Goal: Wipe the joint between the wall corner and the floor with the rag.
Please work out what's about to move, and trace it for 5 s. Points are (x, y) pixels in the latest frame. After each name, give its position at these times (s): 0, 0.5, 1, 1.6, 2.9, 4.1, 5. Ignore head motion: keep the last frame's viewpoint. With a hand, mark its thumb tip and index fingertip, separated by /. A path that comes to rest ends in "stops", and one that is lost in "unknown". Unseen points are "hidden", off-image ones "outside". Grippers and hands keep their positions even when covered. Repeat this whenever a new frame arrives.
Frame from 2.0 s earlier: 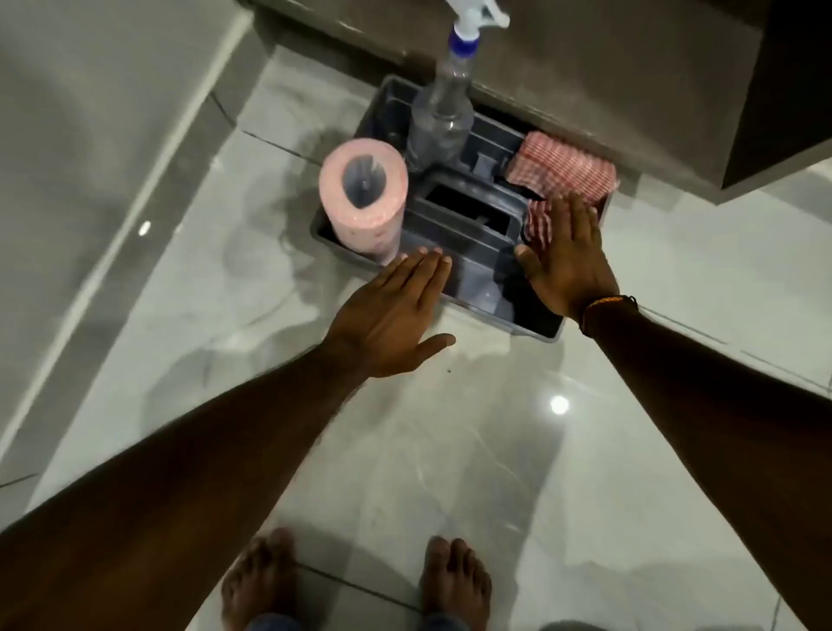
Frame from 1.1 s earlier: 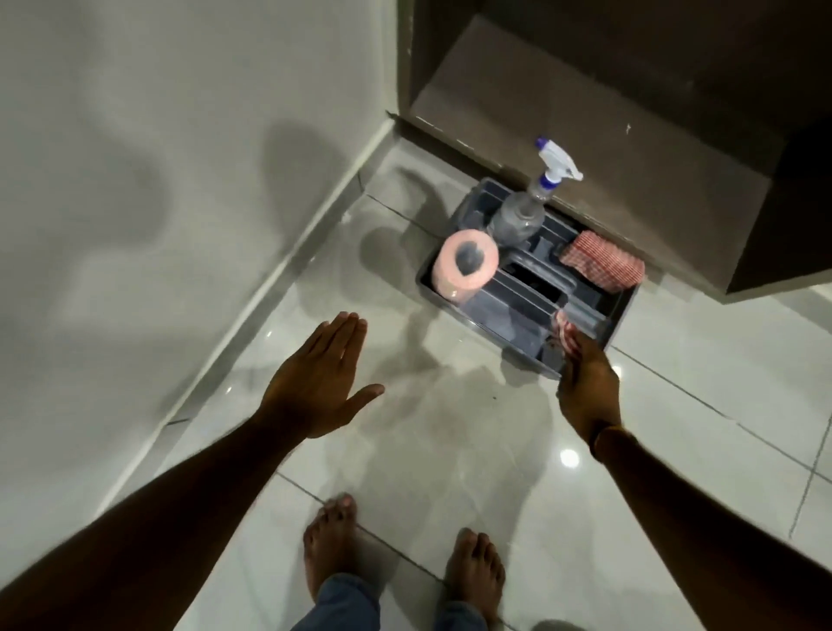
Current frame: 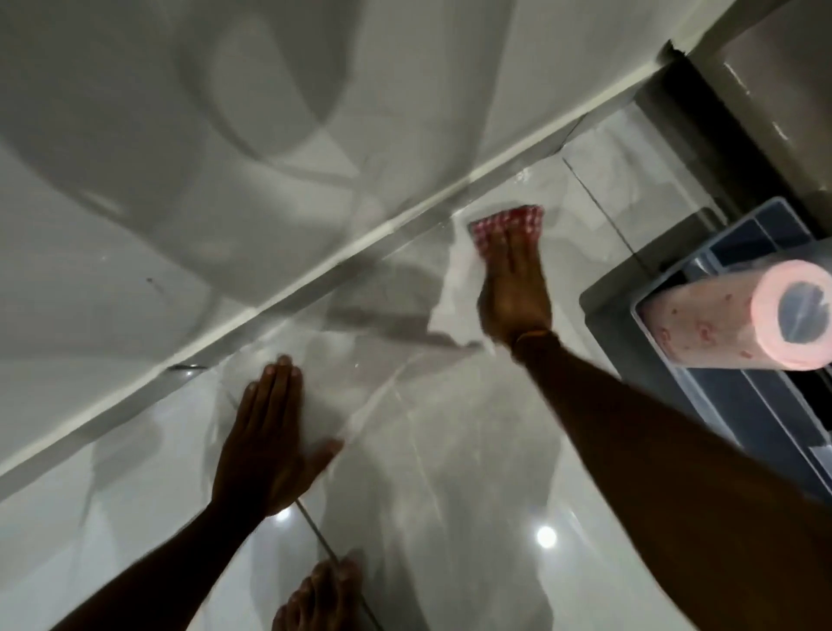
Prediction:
small red and white checked rag: (507, 228) (491, 199) (335, 302) (485, 208) (289, 328) (504, 190) (341, 293)
left hand: (338, 439)/(289, 372) (336, 436)/(288, 370) (313, 439)/(254, 380) (309, 424)/(242, 370) (301, 437)/(231, 374) (301, 433)/(233, 373) (297, 444)/(226, 378)
right hand: (504, 278)/(498, 230) (488, 243)/(473, 205) (335, 359)/(316, 316) (481, 264)/(467, 216) (294, 387)/(267, 347) (489, 231)/(489, 193) (338, 336)/(325, 296)

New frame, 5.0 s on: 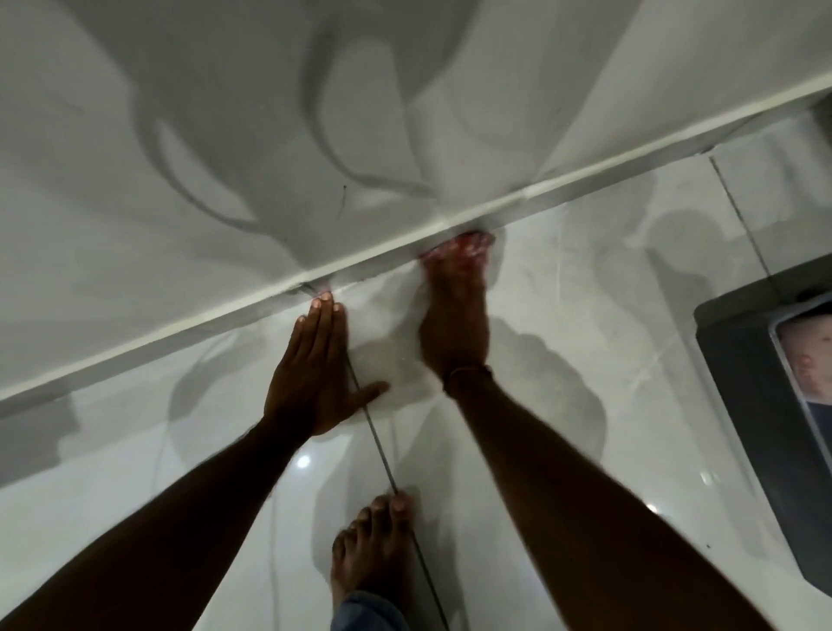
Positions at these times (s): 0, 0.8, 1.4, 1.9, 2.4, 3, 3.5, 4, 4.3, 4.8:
small red and white checked rag: (459, 250) (672, 170) (401, 272) (371, 284) (651, 178) (566, 210) (389, 279) (581, 207) (710, 162) (568, 210)
left hand: (386, 382)/(334, 307) (389, 371)/(332, 304) (344, 363)/(312, 315) (332, 360)/(313, 318) (338, 354)/(315, 309) (336, 357)/(312, 313) (340, 358)/(313, 318) (371, 344)/(343, 302) stops
right hand: (446, 290)/(441, 249) (639, 222)/(635, 181) (407, 326)/(384, 283) (379, 336)/(354, 297) (632, 223)/(624, 192) (549, 239)/(550, 195) (394, 329)/(372, 287) (570, 255)/(556, 210) (677, 196)/(691, 159) (552, 240)/(553, 201)

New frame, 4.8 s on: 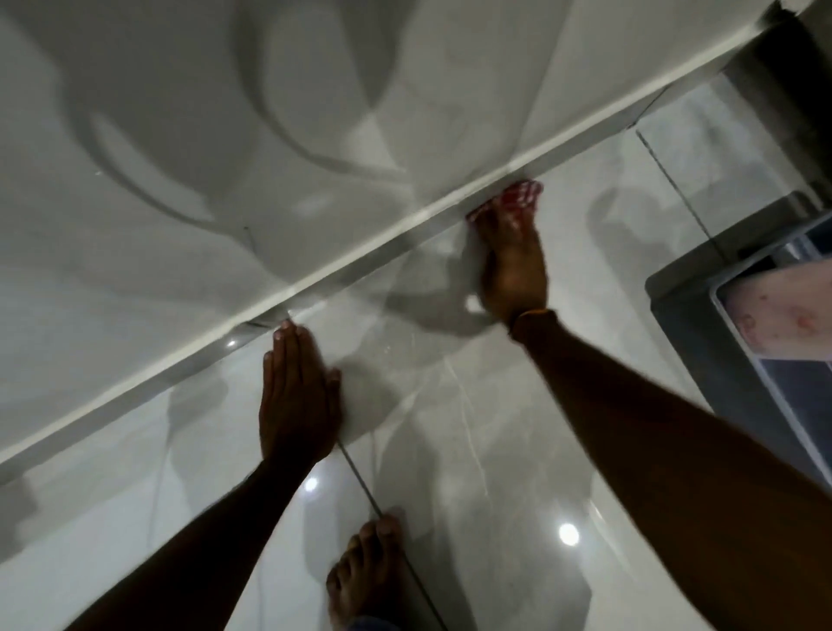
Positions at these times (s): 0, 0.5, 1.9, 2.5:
small red and white checked rag: (507, 204) (330, 304) (407, 259) (547, 368)
left hand: (330, 370)/(296, 333) (310, 390)/(279, 349) (331, 383)/(289, 337) (457, 445)/(441, 364)
right hand: (497, 236)/(491, 197) (350, 353)/(318, 316) (411, 304)/(394, 263) (553, 431)/(527, 372)

